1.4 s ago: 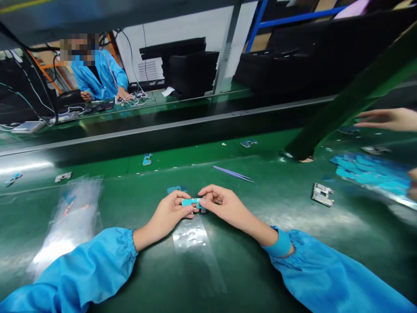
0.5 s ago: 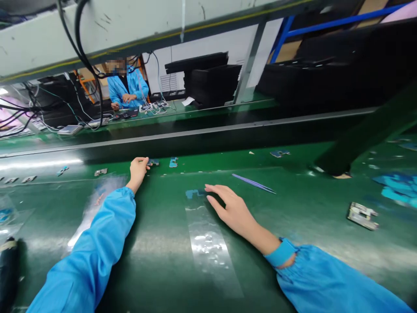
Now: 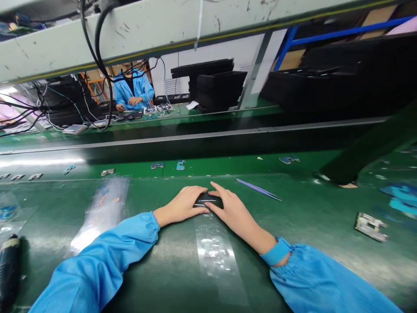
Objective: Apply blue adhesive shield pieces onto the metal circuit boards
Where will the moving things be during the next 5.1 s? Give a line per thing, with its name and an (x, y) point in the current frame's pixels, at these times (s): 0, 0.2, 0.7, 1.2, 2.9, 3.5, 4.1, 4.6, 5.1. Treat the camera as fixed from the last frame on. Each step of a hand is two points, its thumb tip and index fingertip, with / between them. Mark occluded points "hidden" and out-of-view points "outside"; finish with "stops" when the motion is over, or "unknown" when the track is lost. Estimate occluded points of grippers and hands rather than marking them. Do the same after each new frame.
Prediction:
blue adhesive shield piece: (207, 199) (206, 201) (204, 202) (213, 186) (172, 205) (163, 207) (260, 211) (222, 206) (196, 199)
clear plastic backing sheet: (216, 252) (209, 251) (206, 243) (199, 224) (109, 244) hidden hidden hidden hidden
metal circuit board: hidden hidden hidden hidden hidden hidden hidden (96, 164) (145, 161)
stack of clear plastic sheets: (101, 216) (101, 216) (101, 216) (101, 216) (117, 242) (111, 238) (113, 208) stops
left hand: (210, 209)/(209, 190) (209, 206)/(207, 188) (195, 199)/(207, 192) (187, 186)/(181, 173) (106, 205)/(100, 197) (95, 261)/(90, 236) (96, 247)/(99, 239) (123, 170)/(122, 166) (156, 162)/(151, 160)
right hand: (208, 202)/(209, 183) (209, 202)/(207, 187) (213, 198)/(216, 190) (224, 191)/(226, 188) (179, 214)/(175, 216) (170, 215)/(167, 212) (278, 219)/(274, 219) (225, 200)/(230, 204) (210, 195)/(205, 195)

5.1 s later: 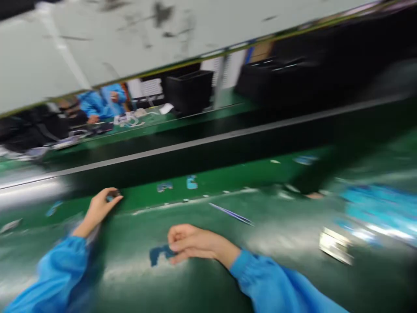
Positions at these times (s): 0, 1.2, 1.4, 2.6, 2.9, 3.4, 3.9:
blue adhesive shield piece: (162, 254) (207, 244) (208, 238) (205, 252) stops
metal circuit board: (111, 197) (195, 257) (196, 257) (197, 257) (197, 256) (199, 255) (201, 255)
left hand: (124, 197)/(120, 192) (209, 264)/(202, 240) (209, 269)/(207, 241) (210, 273)/(210, 243) (210, 272)/(210, 244) (210, 272)/(210, 245) (206, 270)/(210, 243)
right hand: (174, 253)/(174, 243) (218, 243)/(220, 241) (219, 239)/(220, 238) (212, 248)/(215, 248) stops

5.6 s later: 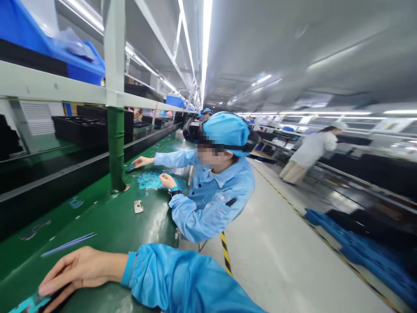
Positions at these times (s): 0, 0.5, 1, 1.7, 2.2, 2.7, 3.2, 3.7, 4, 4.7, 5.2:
blue adhesive shield piece: (30, 304) (24, 312) outside outside outside outside outside outside outside outside outside
metal circuit board: (30, 308) outside outside outside outside outside outside outside outside outside outside

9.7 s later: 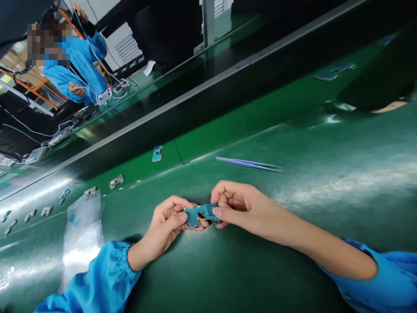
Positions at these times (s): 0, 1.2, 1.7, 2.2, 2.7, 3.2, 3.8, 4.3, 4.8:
blue adhesive shield piece: (201, 214) (189, 152) (189, 152) (189, 152) (189, 152) (189, 152) hidden hidden hidden
metal circuit board: (199, 219) (189, 154) (189, 154) (189, 154) (189, 154) (189, 154) hidden hidden hidden
stack of clear plastic sheets: (82, 237) (82, 237) (82, 237) (82, 237) (82, 237) (94, 258) (99, 261) (94, 292) outside
sheet of blue shield pieces: hidden hidden hidden outside (86, 274) stops

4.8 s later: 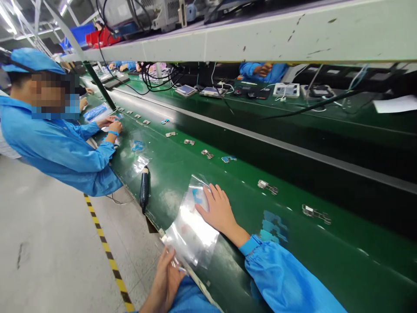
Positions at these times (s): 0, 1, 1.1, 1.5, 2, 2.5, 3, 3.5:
stack of clear plastic sheets: (194, 226) (191, 252) (192, 252) (193, 252) (200, 263) (211, 282) (198, 210) (206, 194)
left hand: (177, 250)/(175, 241) (155, 263)/(165, 260) (146, 259)/(166, 259) (151, 246)/(180, 264) (162, 259)/(168, 259) (167, 268)/(171, 268) (181, 221)/(173, 200) (187, 199)/(183, 182)
right hand: (198, 205)/(205, 189) (205, 216)/(210, 212) (210, 217)/(214, 214) (184, 228)/(184, 216) (175, 247)/(182, 238) (198, 261)/(209, 256) (228, 207)/(224, 210) (244, 200)/(238, 205)

